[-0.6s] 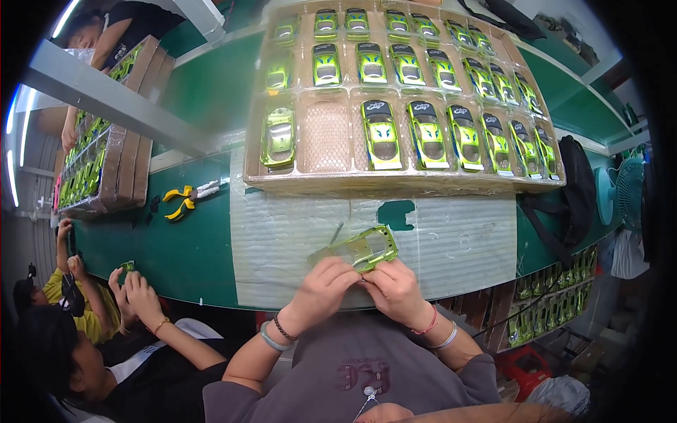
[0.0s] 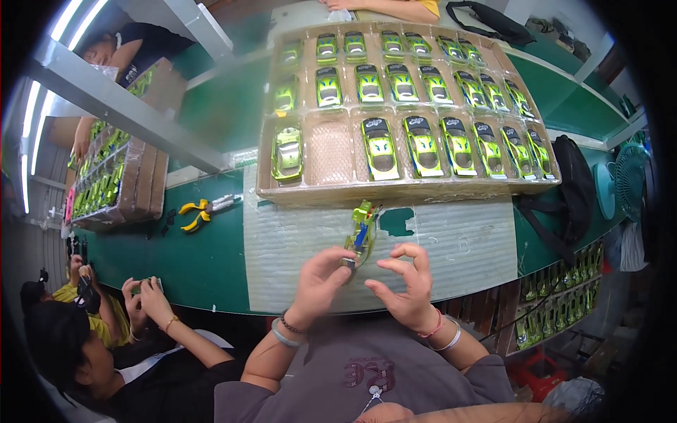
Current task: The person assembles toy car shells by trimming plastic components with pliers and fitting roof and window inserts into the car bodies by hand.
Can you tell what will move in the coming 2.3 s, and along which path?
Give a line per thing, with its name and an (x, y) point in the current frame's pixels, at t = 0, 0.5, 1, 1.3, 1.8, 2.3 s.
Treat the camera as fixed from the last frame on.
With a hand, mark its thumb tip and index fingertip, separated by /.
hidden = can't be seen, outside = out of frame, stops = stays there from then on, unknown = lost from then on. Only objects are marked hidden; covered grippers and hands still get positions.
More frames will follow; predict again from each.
green toy car shell: (361, 235) (365, 253) (366, 253) (363, 253) (358, 264) (358, 310)
left hand: (348, 271)/(351, 261) (351, 282)/(349, 267) (357, 287)/(360, 276) (357, 287)/(363, 278) (333, 273)/(335, 232) (318, 273)/(331, 262)
right hand: (366, 285)/(381, 259) (377, 283)/(355, 247) (370, 286)/(370, 275) (373, 285)/(373, 279) (391, 243)/(374, 250) (372, 273)/(360, 284)

